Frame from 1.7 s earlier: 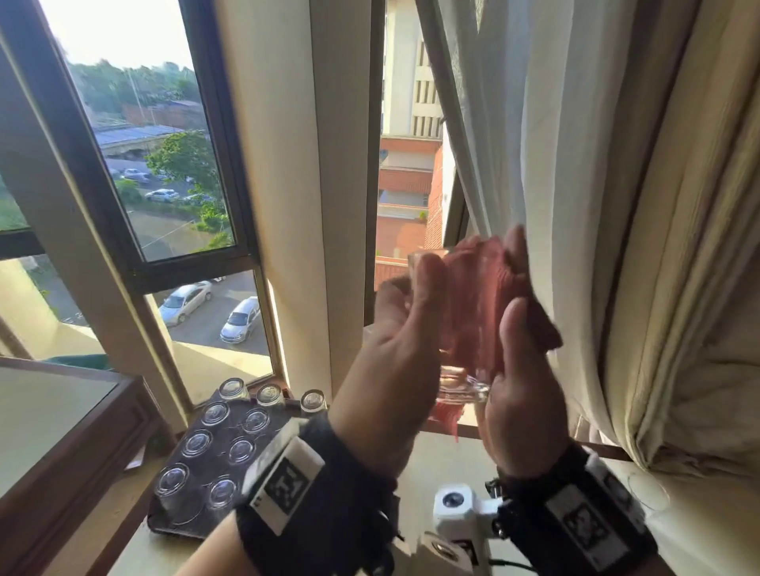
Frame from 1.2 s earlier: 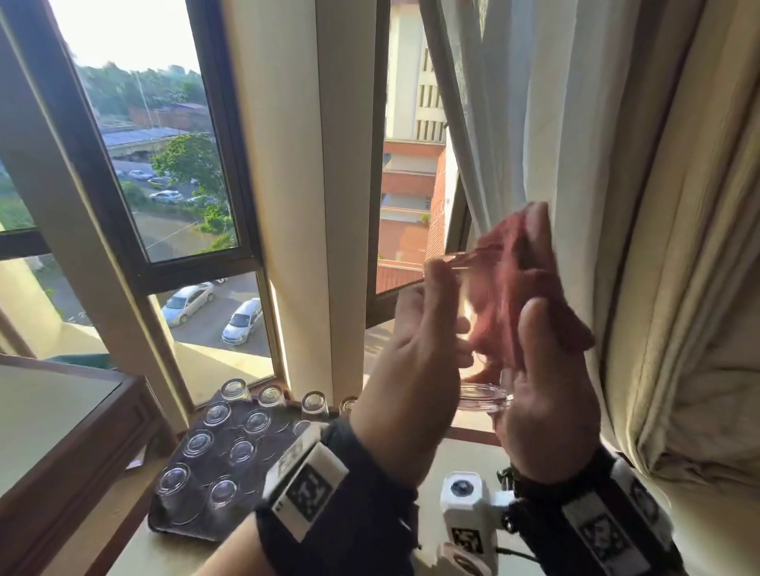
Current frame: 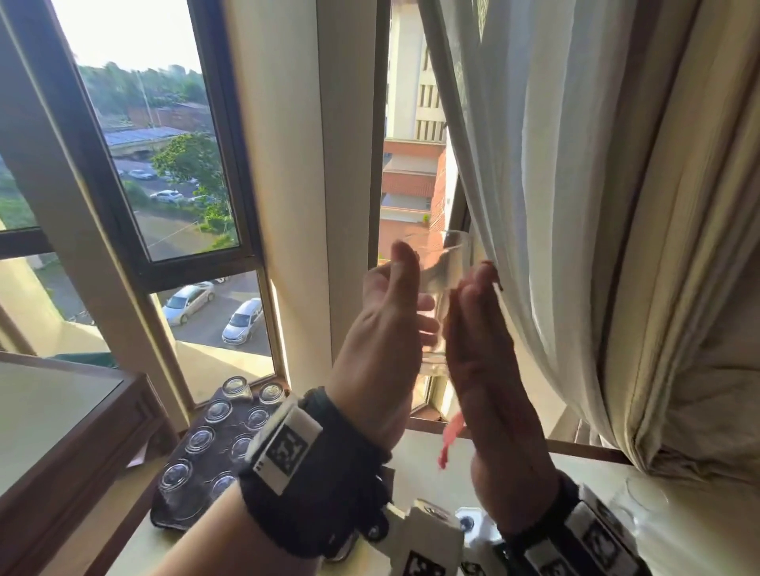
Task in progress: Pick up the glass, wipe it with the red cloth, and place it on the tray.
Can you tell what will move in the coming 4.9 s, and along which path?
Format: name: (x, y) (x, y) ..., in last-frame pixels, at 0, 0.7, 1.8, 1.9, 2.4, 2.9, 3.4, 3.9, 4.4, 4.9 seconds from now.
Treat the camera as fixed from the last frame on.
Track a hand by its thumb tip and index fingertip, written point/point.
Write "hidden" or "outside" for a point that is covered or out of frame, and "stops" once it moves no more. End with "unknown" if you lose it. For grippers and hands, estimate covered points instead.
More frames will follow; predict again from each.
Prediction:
red cloth: (461, 356) (530, 292) (463, 382) (473, 370) (480, 321) (483, 313) (509, 312) (499, 302) (497, 309) (511, 299)
clear drinking glass: (435, 303) (481, 342) (428, 291) (444, 306) (447, 307) (450, 317) (467, 323) (470, 328) (465, 331) (473, 342)
left hand: (399, 243)/(429, 260) (488, 294)/(492, 309) (419, 226)/(414, 255) (492, 271)/(434, 282) (416, 254)/(450, 270) (412, 267)/(448, 276) (491, 300)/(458, 303) (439, 287)/(465, 292) (435, 284)/(455, 289) (467, 304)/(478, 319)
right hand: (468, 355)/(454, 300) (539, 303)/(533, 234) (472, 390)/(447, 326) (489, 371)/(456, 319) (497, 339)/(482, 272) (512, 315)/(493, 256) (515, 336)/(487, 274) (539, 295)/(508, 238) (517, 307)/(500, 245) (540, 296)/(488, 255)

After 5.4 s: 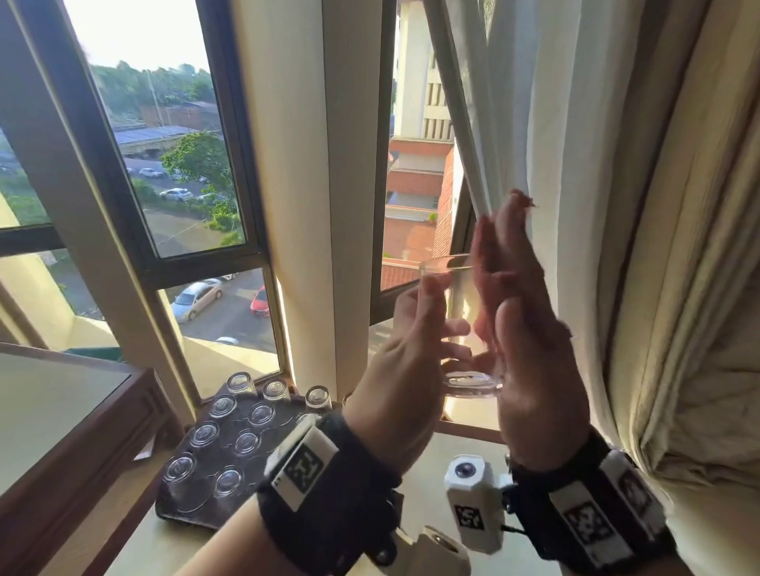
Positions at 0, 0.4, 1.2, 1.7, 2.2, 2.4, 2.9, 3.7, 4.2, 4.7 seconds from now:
red cloth: (496, 291) (492, 305) (524, 346) (490, 369) (518, 361) (502, 321) (511, 336) (484, 321) (462, 330) (463, 326)
clear drinking glass: (465, 325) (462, 332) (466, 319) (438, 320) (466, 337) (455, 345) (470, 321) (459, 272) (453, 286) (473, 328)
left hand: (431, 280)/(464, 285) (432, 283)/(462, 293) (477, 366)/(425, 284) (456, 358)/(408, 291) (472, 382)/(430, 302) (472, 382)/(433, 309) (498, 366)/(446, 316) (463, 279)/(487, 295) (460, 287)/(475, 311) (476, 341)/(482, 360)
right hand: (508, 292)/(498, 219) (513, 298)/(510, 234) (579, 304)/(530, 267) (535, 318)/(497, 282) (551, 305)/(506, 269) (485, 318)/(475, 274) (564, 336)/(489, 290) (467, 365)/(477, 326) (441, 372)/(442, 343) (425, 389)/(432, 334)

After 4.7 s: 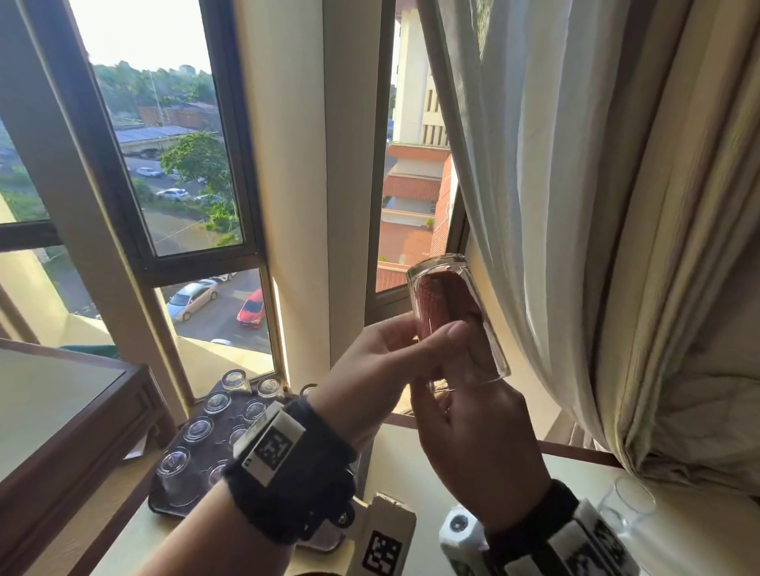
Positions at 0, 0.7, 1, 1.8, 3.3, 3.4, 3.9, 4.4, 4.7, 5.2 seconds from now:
red cloth: (449, 321) (444, 310) (441, 301) (447, 331) (408, 395) (400, 417) (418, 506) (452, 528) (500, 550) outside
clear drinking glass: (457, 321) (445, 299) (441, 298) (441, 303) (381, 346) (353, 342) (343, 432) (348, 427) (343, 429) (339, 433)
left hand: (460, 333)/(466, 351) (433, 300)/(453, 321) (441, 306)/(445, 331) (462, 268)/(465, 317) (382, 338)/(391, 339) (353, 331)/(365, 330) (357, 444)/(333, 422) (356, 439)/(332, 411) (363, 442)/(327, 416) outside/(604, 529)
right hand: (413, 380)/(420, 327) (397, 384)/(395, 340) (426, 383)/(413, 327) (435, 373)/(434, 322) (432, 386)/(392, 366) (390, 428)/(388, 417) (407, 520)/(401, 483) (442, 534)/(436, 513) (488, 550)/(484, 531) outside

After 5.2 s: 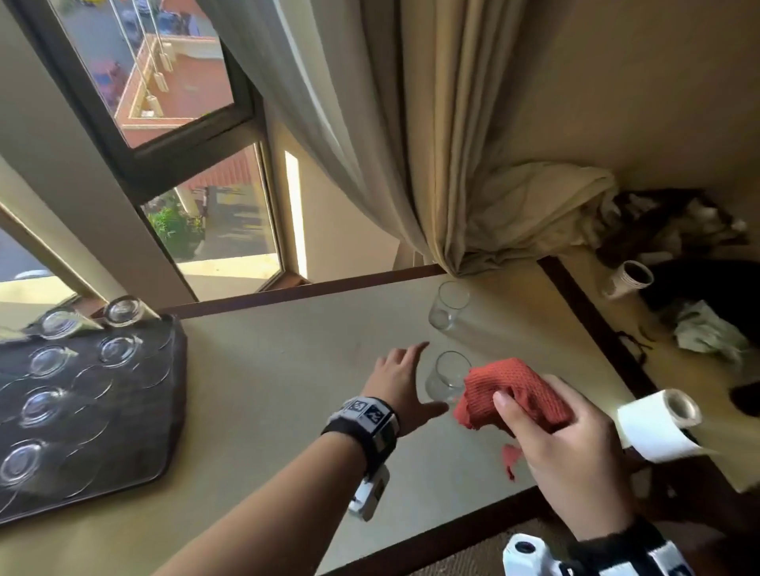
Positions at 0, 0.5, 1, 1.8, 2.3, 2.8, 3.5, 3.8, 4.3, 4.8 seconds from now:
red cloth: (505, 398) (540, 409) (344, 239) outside outside outside outside hidden hidden hidden
clear drinking glass: (448, 376) (433, 368) (303, 306) outside outside outside outside outside outside outside
left hand: (448, 404)/(425, 338) (457, 381)/(428, 351) (274, 239)/(332, 257) outside unknown
right hand: (499, 400)/(505, 399) (545, 390)/(547, 389) (341, 254)/(337, 197) outside/(18, 137) unknown

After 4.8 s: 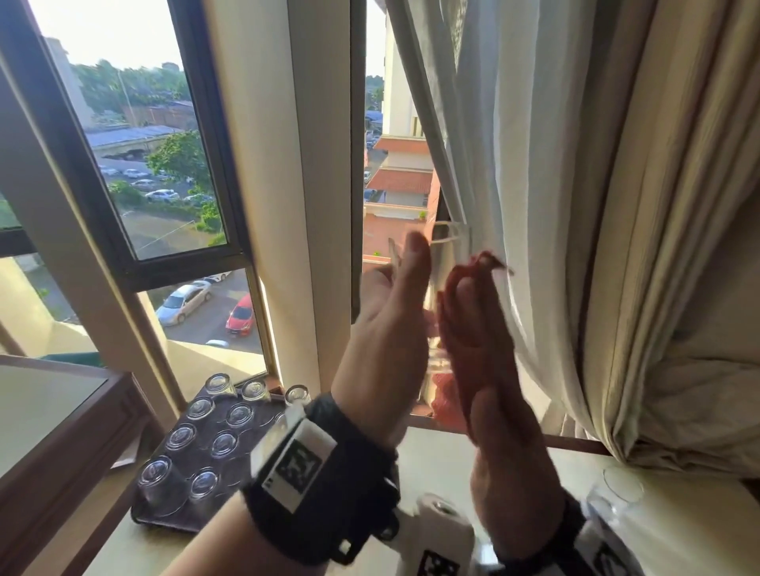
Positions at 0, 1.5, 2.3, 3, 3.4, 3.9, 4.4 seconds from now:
red cloth: (463, 344) (447, 372) (444, 337) (490, 315) (470, 348) (484, 343) (490, 332)
clear drinking glass: (432, 297) (416, 290) (420, 300) (457, 334) (452, 308) (462, 319) (455, 323)
left hand: (426, 233)/(434, 271) (469, 243)/(403, 259) (394, 238)/(426, 257) (487, 317)/(448, 309) (425, 256)/(445, 275) (439, 277)/(457, 286) (492, 305)/(438, 298)
right hand: (476, 376)/(445, 310) (471, 364)/(444, 303) (446, 367)/(429, 300) (505, 322)/(487, 268) (461, 352)/(470, 299) (513, 363)/(497, 281) (494, 361)/(443, 322)

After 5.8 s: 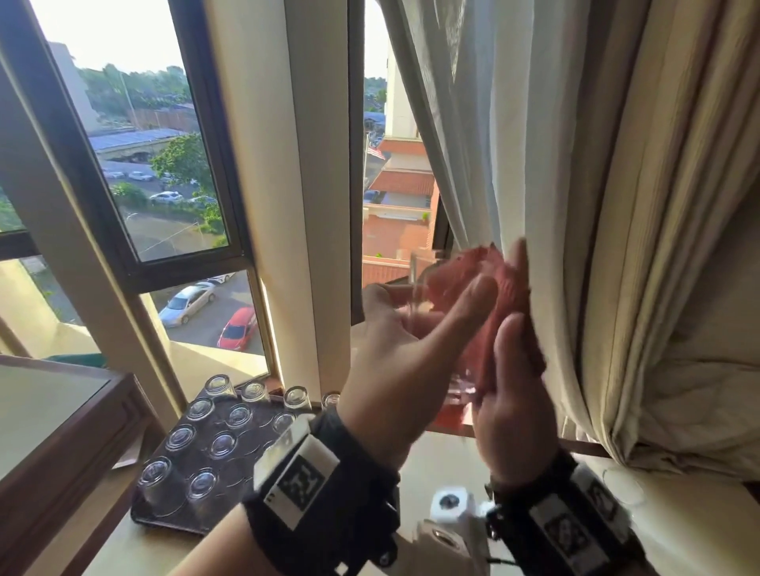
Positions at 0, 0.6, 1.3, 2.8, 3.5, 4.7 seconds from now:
red cloth: (487, 315) (477, 293) (447, 375) (417, 395) (473, 323) (473, 337)
clear drinking glass: (449, 327) (446, 319) (422, 304) (423, 275) (436, 344) (430, 323)
left hand: (493, 302)/(439, 298) (430, 261)/(459, 291) (469, 276)/(408, 281) (453, 274)/(419, 222) (432, 385)/(394, 298) (453, 375)/(396, 315)
right hand: (506, 328)/(478, 278) (483, 305)/(445, 253) (464, 368)/(429, 307) (460, 370)/(436, 323) (523, 264)/(454, 278) (548, 293)/(460, 284)

